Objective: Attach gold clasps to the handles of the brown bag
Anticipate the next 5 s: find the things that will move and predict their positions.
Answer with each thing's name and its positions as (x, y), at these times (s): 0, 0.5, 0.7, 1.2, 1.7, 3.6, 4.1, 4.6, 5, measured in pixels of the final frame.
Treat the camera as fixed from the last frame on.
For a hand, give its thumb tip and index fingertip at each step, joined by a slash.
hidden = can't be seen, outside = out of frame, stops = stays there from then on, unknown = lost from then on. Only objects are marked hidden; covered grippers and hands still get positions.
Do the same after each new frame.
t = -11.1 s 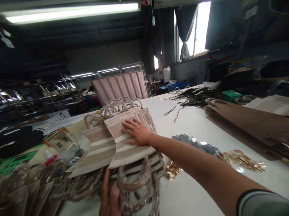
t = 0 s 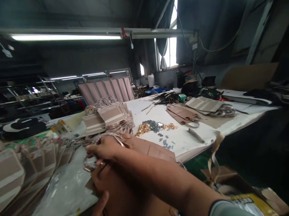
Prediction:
stack of brown bag panels with handles: (133, 180) (135, 188) (139, 190) (131, 191) (145, 178) hidden hidden (136, 156) (136, 166)
small heap of gold clasps: (170, 127) (170, 127) (170, 127) (170, 127) (170, 127) (169, 128) (170, 134) stops
gold clasp: hidden hidden hidden hidden hidden hidden hidden (166, 130) (140, 144)
left hand: (113, 189)/(114, 179) (113, 188)/(116, 183) (113, 185)/(114, 182) (115, 188)/(110, 185) (131, 167)/(131, 164) unknown
right hand: (83, 150)/(90, 153) (131, 149)/(132, 142) (152, 157)/(149, 157) (143, 188)/(147, 162) (151, 163)/(156, 153) (169, 131)/(170, 132) (165, 128)/(164, 129) (165, 128)/(167, 129) (139, 145)/(142, 144)

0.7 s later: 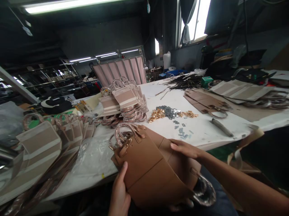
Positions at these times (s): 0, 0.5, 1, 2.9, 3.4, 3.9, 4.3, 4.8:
stack of brown bag panels with handles: (154, 171) (146, 170) (159, 161) hidden hidden (151, 140) (151, 150) (149, 154)
small heap of gold clasps: (187, 114) (187, 114) (187, 114) (188, 114) (188, 121) stops
gold clasp: hidden hidden hidden hidden hidden (183, 116) (156, 129) (145, 136)
left hand: (129, 162)/(129, 159) (131, 166)/(125, 161) (146, 150)/(145, 146) unknown
right hand: (169, 144)/(164, 142) (157, 170)/(161, 147) (166, 149)/(172, 139) (186, 118)/(186, 119) (181, 114)/(179, 115) (182, 115)/(184, 115) (155, 130)/(158, 129) (145, 137)/(148, 138)

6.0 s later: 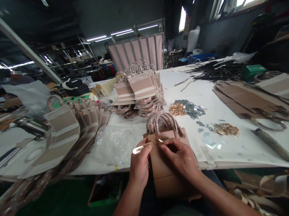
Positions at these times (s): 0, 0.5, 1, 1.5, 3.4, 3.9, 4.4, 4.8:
stack of brown bag panels with handles: (169, 162) (169, 164) (166, 167) (166, 167) hidden hidden hidden (182, 166)
gold clasp: (161, 141) (159, 144) (159, 147) (159, 146) hidden hidden hidden hidden
gold clasp: hidden hidden hidden hidden hidden hidden (206, 127) (186, 146)
left hand: (152, 144)/(152, 137) (155, 148)/(156, 145) stops
right hand: (163, 145)/(163, 147) (161, 148)/(160, 150) (161, 151)/(158, 149) (162, 149)/(160, 144) (199, 104)/(202, 101) unknown

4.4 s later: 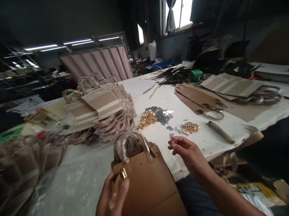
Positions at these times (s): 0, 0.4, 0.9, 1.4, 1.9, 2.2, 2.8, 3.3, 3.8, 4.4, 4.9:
stack of brown bag panels with handles: hidden outside (151, 213) (153, 213) (152, 207) (153, 207) (155, 214) outside (155, 215) outside (148, 207)
gold clasp: (172, 142) (156, 175) (156, 172) (158, 162) (160, 157) (159, 157) (161, 164) (161, 162) (160, 160) (159, 158) (150, 162)
right hand: (173, 144)/(172, 140) (159, 180)/(159, 177) (158, 178)/(155, 176) (162, 166)/(162, 149) (164, 162)/(160, 155) (162, 161)/(158, 155) (163, 167)/(159, 162) (167, 168)/(160, 164) (165, 164)/(159, 160) (164, 162)/(158, 151) (151, 166)/(153, 158)

